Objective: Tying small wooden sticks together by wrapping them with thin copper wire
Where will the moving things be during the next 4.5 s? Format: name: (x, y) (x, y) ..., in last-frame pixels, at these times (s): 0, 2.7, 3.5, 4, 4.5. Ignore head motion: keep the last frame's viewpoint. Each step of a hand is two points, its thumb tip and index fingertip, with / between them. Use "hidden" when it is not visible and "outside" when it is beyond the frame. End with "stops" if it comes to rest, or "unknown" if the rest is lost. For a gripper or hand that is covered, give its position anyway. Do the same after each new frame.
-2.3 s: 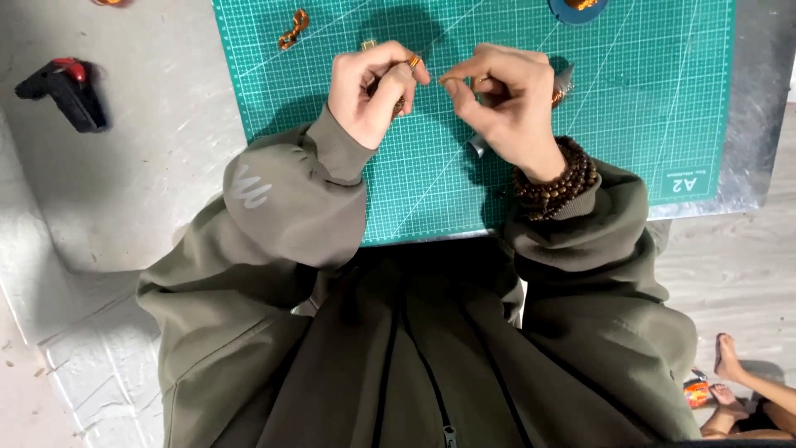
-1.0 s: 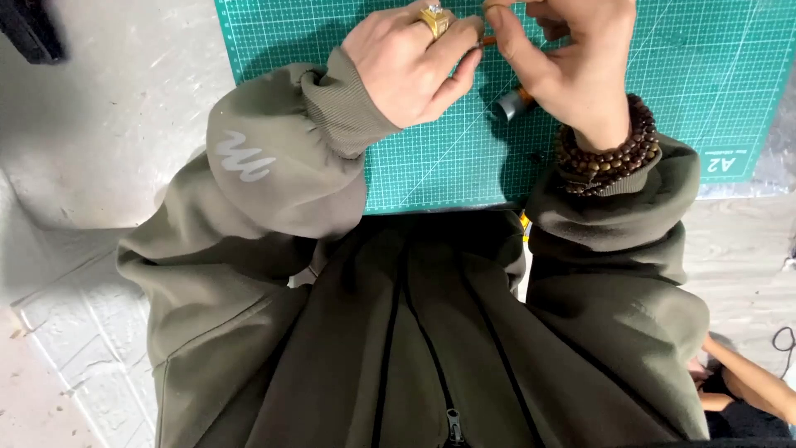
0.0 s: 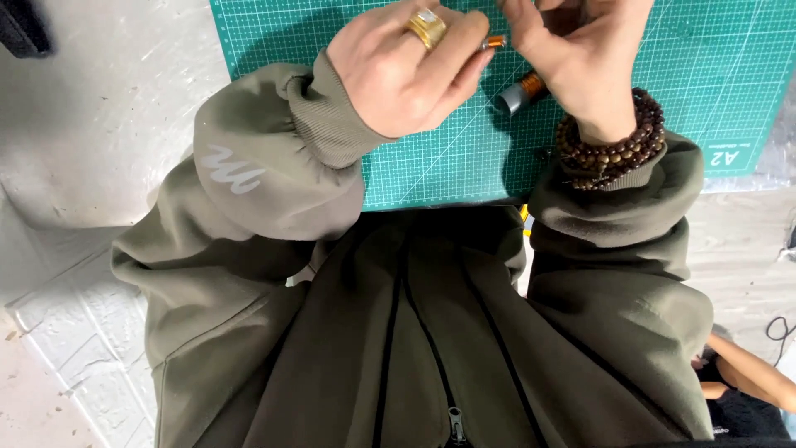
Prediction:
small stick bundle wrapped with copper wire: (488, 44) (487, 43) (483, 32) (455, 9) (456, 19)
left hand: (486, 45)/(477, 29) (486, 46)/(481, 21) (490, 40)/(490, 17) (480, 24)/outside (479, 23)/(483, 2)

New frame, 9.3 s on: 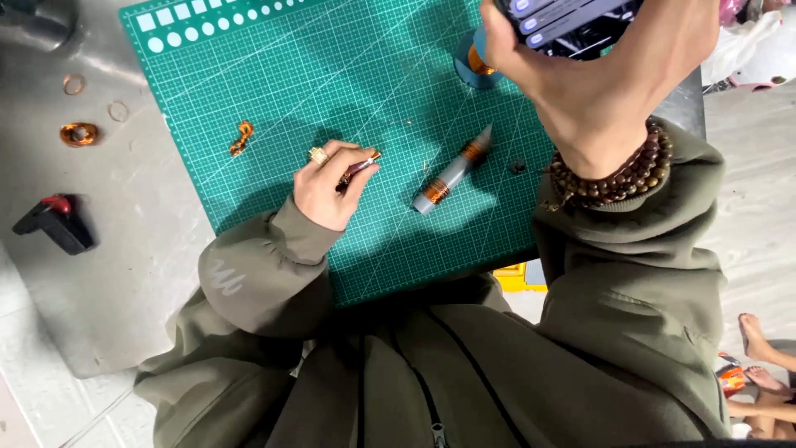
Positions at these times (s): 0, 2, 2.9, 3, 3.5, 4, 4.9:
black smartphone with charging cable: hidden hidden (385, 32) (385, 28) (387, 33) (378, 23) (400, 15)

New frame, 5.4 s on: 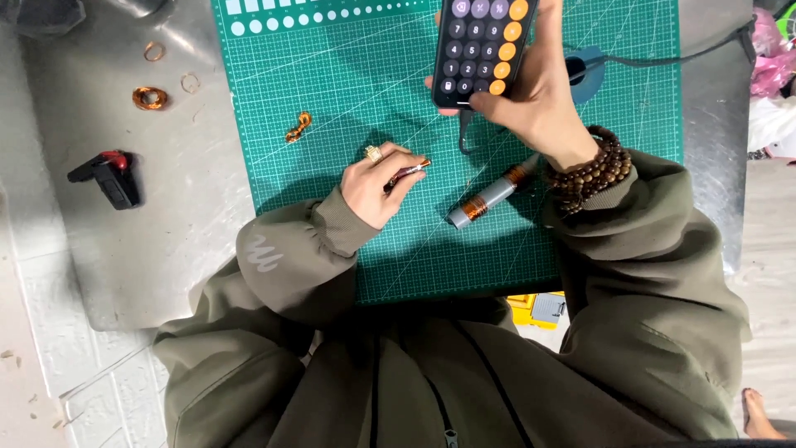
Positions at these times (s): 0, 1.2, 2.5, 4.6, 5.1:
black smartphone with charging cable: (483, 40) (488, 60) hidden hidden hidden
right hand: (465, 89)/outside (487, 63)/(500, 3) unknown

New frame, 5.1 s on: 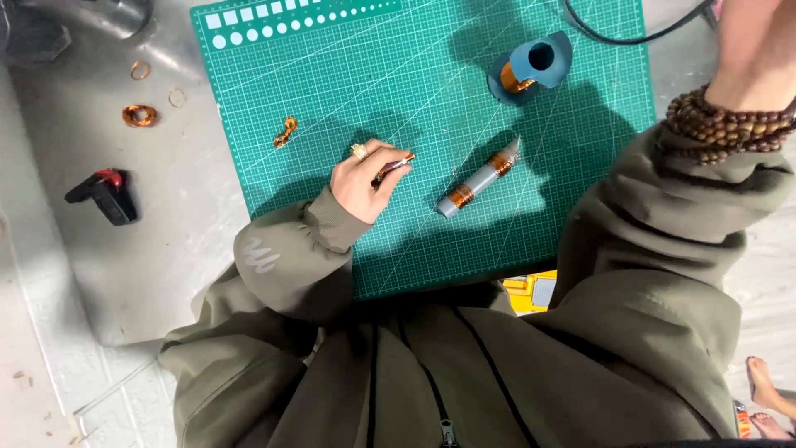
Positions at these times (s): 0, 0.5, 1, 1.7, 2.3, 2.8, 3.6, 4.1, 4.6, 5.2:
black smartphone with charging cable: hidden (616, 27) (574, 42) (552, 58) (555, 62) (567, 54) (567, 61) (590, 59) (573, 55) (573, 50)

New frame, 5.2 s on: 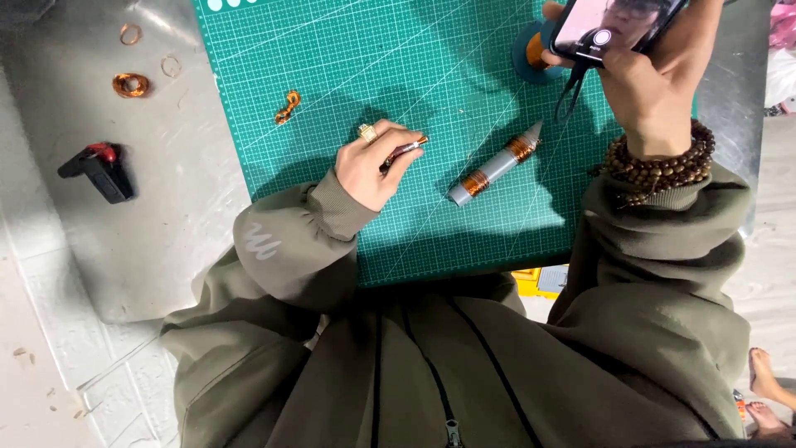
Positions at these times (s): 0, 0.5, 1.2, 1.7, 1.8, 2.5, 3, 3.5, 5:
black smartphone with charging cable: (618, 22) (633, 46) (652, 75) (654, 152) (664, 192) (678, 310) (676, 237) (663, 178) outside

